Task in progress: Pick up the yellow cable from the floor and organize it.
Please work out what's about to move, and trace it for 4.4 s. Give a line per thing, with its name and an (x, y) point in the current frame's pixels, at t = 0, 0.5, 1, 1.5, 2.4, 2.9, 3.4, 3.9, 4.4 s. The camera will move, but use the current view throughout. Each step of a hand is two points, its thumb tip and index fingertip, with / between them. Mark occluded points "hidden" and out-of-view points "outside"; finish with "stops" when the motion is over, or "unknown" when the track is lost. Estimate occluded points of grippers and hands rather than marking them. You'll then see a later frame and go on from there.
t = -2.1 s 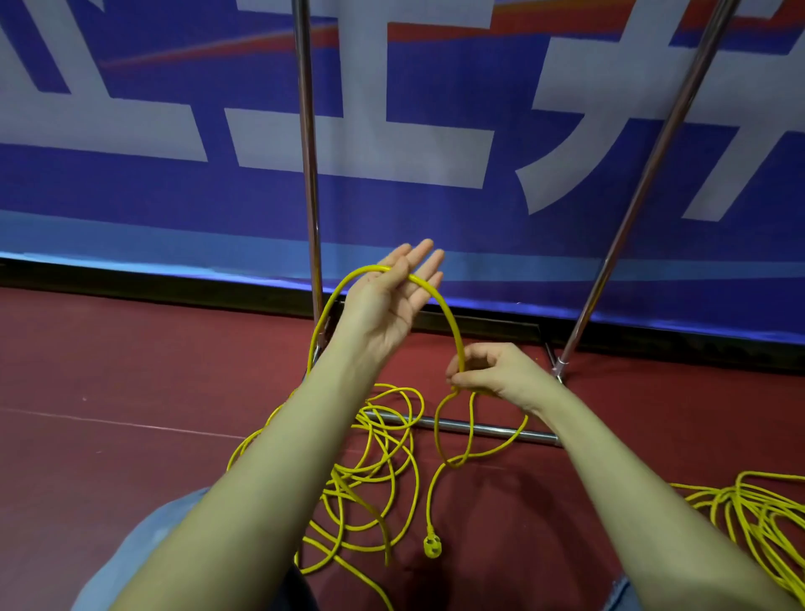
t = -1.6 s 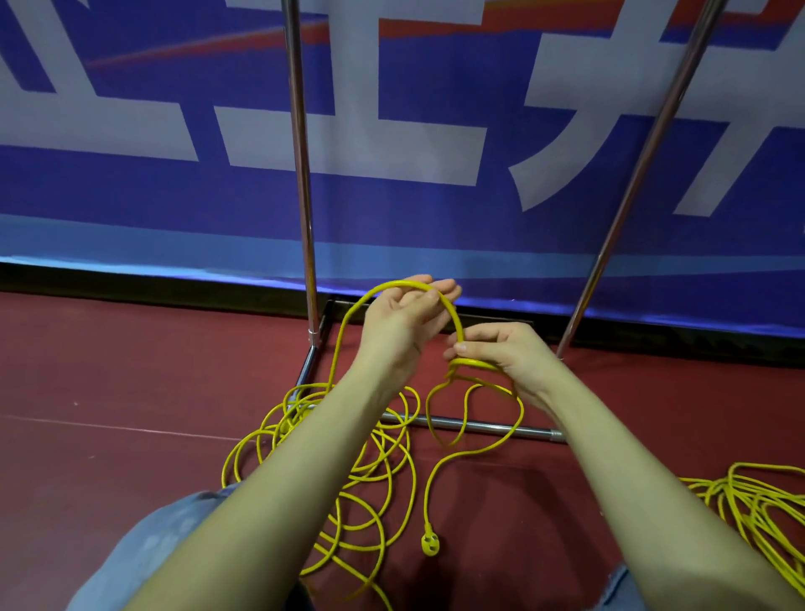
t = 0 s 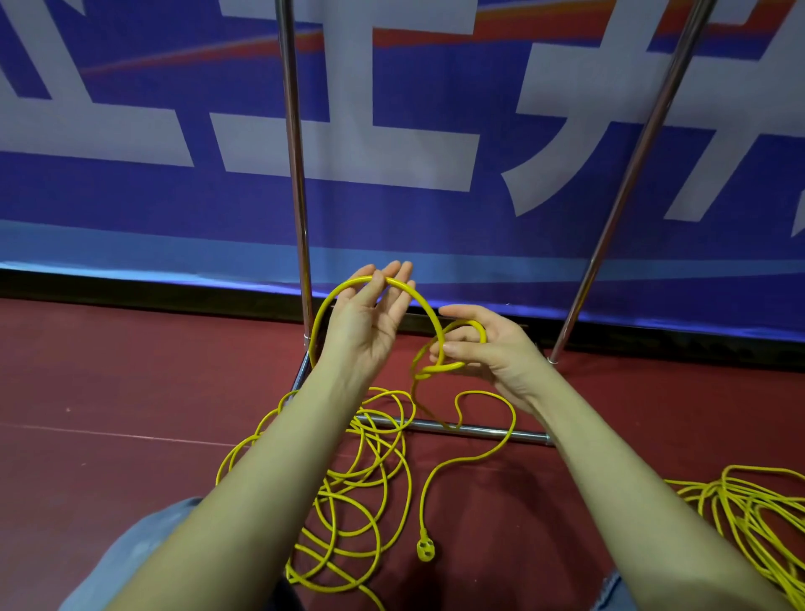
left hand: (386, 273)/(380, 267) (396, 288)/(400, 282) (448, 338)/(452, 314) (418, 297)/(420, 300) (417, 318)/(416, 322) (419, 309)/(419, 310) (431, 308)/(437, 315) (424, 320)/(426, 323) (391, 326)/(394, 335)
right hand: (440, 349)/(437, 313) (493, 319)/(482, 303) (504, 277)/(486, 273) (490, 314)/(462, 317) (492, 303)/(470, 319) (451, 346)/(448, 332) (467, 316)/(459, 301) (460, 315)/(460, 303) (495, 282)/(487, 270)

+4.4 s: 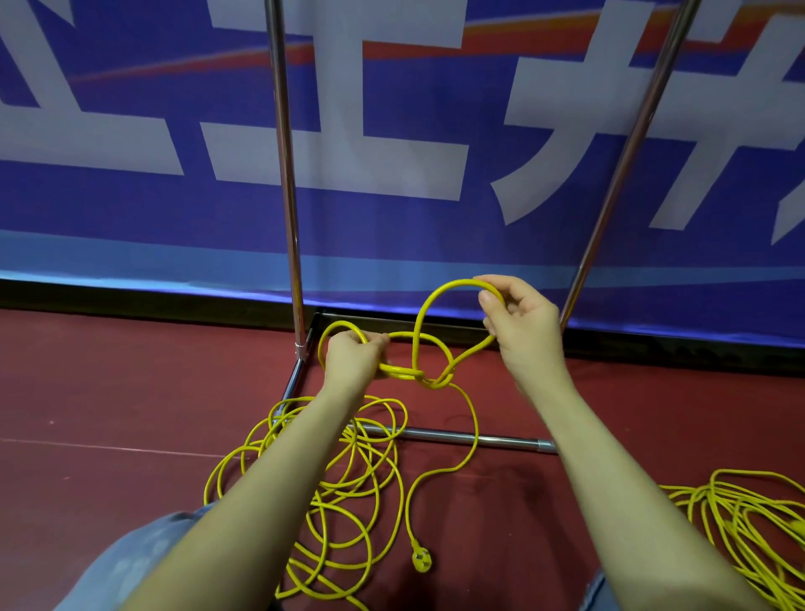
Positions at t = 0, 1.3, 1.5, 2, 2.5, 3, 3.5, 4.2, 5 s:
long yellow power cable with plug: (371, 442) (372, 446) (371, 444) (371, 444) (372, 446) (373, 447) (382, 445) (387, 435) (384, 444)
left hand: (382, 335)/(384, 344) (382, 304)/(391, 302) (388, 304)/(397, 302) (371, 337)/(382, 319) (384, 294)/(384, 295) (398, 316)/(398, 306) (422, 356)/(432, 340) (416, 328)/(418, 326) (435, 374)/(444, 362)
right hand: (484, 291)/(475, 279) (445, 385)/(456, 344) (435, 385)/(438, 375) (462, 306)/(451, 318) (475, 365)/(459, 380) (445, 345)/(429, 353) (517, 309)/(489, 311) (467, 330)/(482, 306) (499, 294)/(490, 295)

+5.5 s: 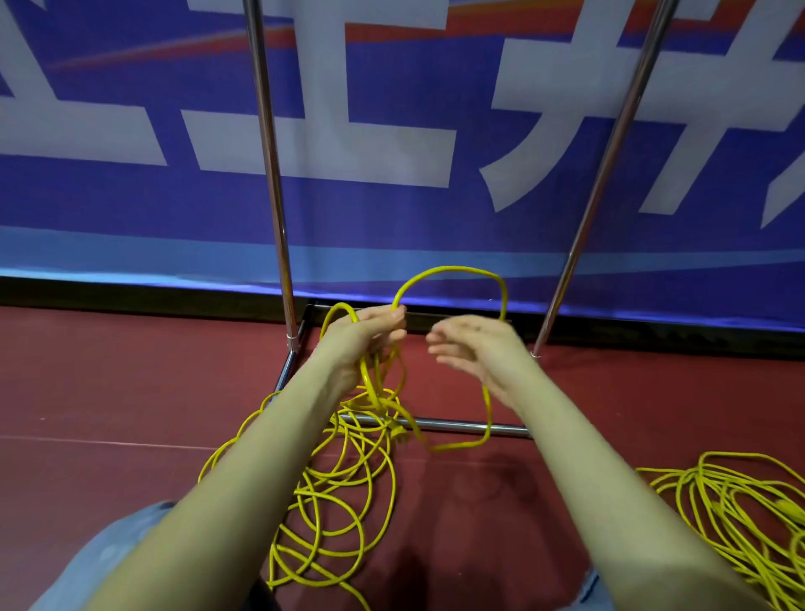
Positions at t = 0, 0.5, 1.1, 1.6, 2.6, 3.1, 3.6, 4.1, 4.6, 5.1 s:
long yellow power cable with plug: (374, 427) (362, 422) (373, 429) (369, 430) (361, 432) (358, 430) (356, 426) (353, 425) (357, 427) (365, 428)
left hand: (404, 311)/(404, 311) (385, 288)/(393, 289) (391, 359)/(393, 357) (382, 311)/(395, 311) (345, 259)/(381, 262) (331, 262)/(358, 260) (320, 250)/(333, 246) (354, 254)/(361, 243) (418, 389)/(437, 369) (424, 329)/(433, 331)
right hand: (441, 328)/(433, 329) (393, 355)/(394, 352) (511, 270)/(510, 275) (505, 327)/(496, 328) (434, 327)/(423, 316) (423, 319)/(423, 359) (435, 332)/(440, 358) (419, 341)/(436, 371) (464, 263)/(447, 292) (469, 303)/(451, 293)

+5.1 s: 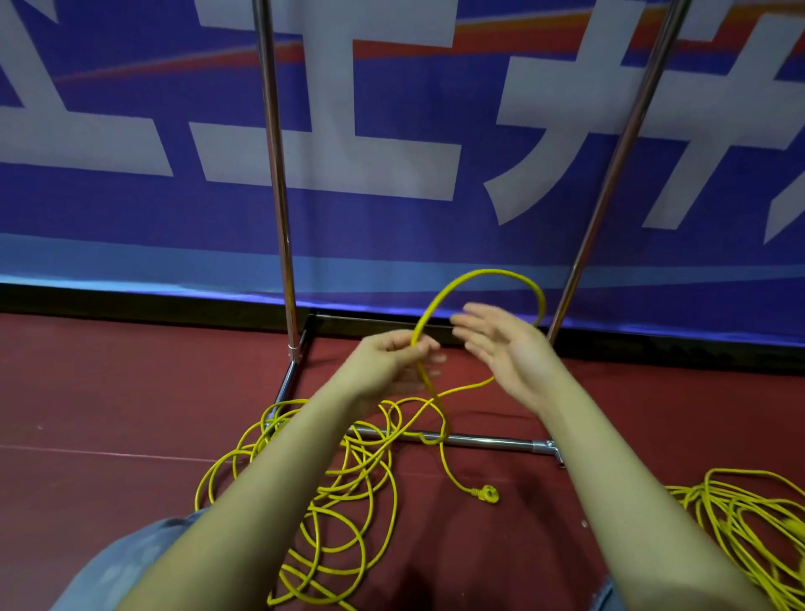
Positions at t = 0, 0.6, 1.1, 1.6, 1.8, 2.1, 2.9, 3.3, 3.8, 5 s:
left hand: (431, 344)/(440, 346) (414, 399)/(433, 383) (398, 310)/(412, 307) (444, 390)/(464, 382) (417, 343)/(434, 348) (433, 348)/(443, 361) (407, 329)/(412, 325) (387, 301)/(397, 303) (381, 325)/(391, 307) (454, 383)/(470, 382)
right hand: (476, 318)/(457, 308) (473, 285)/(461, 283) (444, 346)/(427, 366) (502, 268)/(495, 275) (495, 302)/(483, 319) (468, 322)/(454, 351) (469, 332)/(468, 378) (430, 341)/(421, 360) (442, 379)/(434, 381) (509, 284)/(481, 291)

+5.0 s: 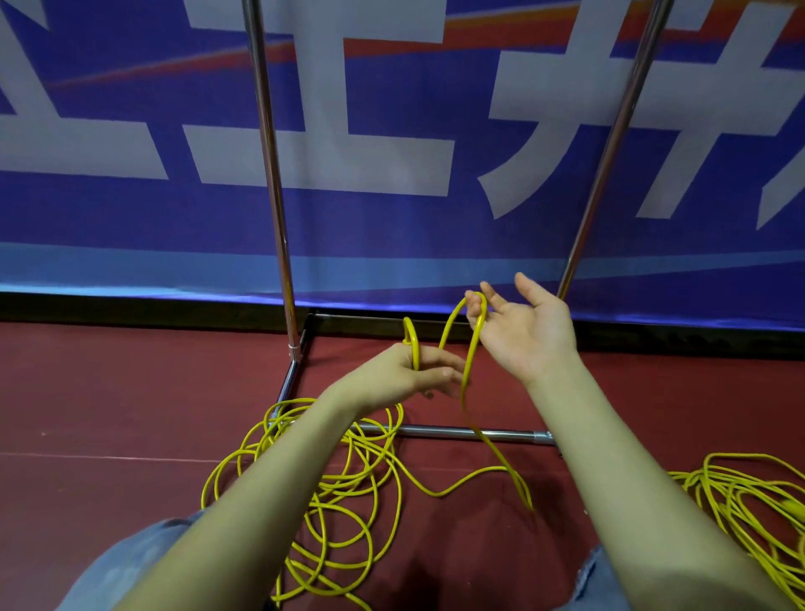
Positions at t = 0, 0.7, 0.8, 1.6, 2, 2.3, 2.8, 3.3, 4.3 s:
left hand: (454, 375)/(470, 373) (387, 294)/(410, 303) (377, 287)/(411, 306) (439, 330)/(452, 329) (399, 292)/(422, 295) (410, 304)/(445, 336) (397, 285)/(421, 301) (362, 267)/(383, 267) (378, 274)/(402, 276)
right hand: (506, 276)/(478, 284) (448, 366)/(438, 365) (463, 330)/(454, 331) (490, 318)/(481, 320) (440, 364)/(437, 361) (473, 301)/(460, 302) (437, 364)/(436, 386) (414, 364)/(420, 374) (460, 347)/(459, 377)

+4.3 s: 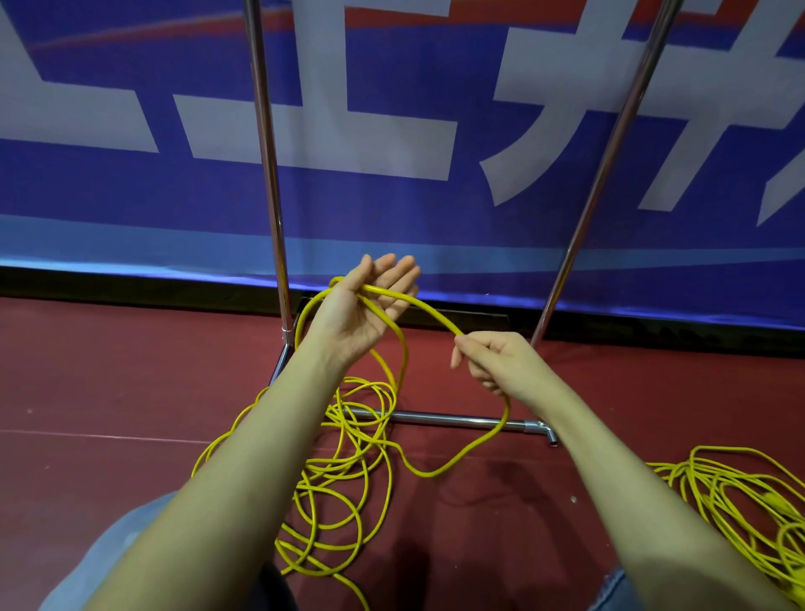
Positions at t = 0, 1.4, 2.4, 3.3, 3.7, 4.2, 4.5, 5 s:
left hand: (375, 257)/(399, 260) (461, 335)/(472, 337) (467, 354)/(482, 366) (391, 266)/(397, 253) (390, 274)/(405, 263) (406, 300)/(430, 334) (399, 288)/(428, 307) (387, 268)/(400, 261)
right hand: (456, 334)/(454, 364) (511, 275)/(494, 287) (498, 278)/(489, 267) (404, 358)/(418, 345) (430, 327)/(427, 327) (467, 295)/(466, 308) (424, 321)/(434, 332) (419, 334)/(419, 346)

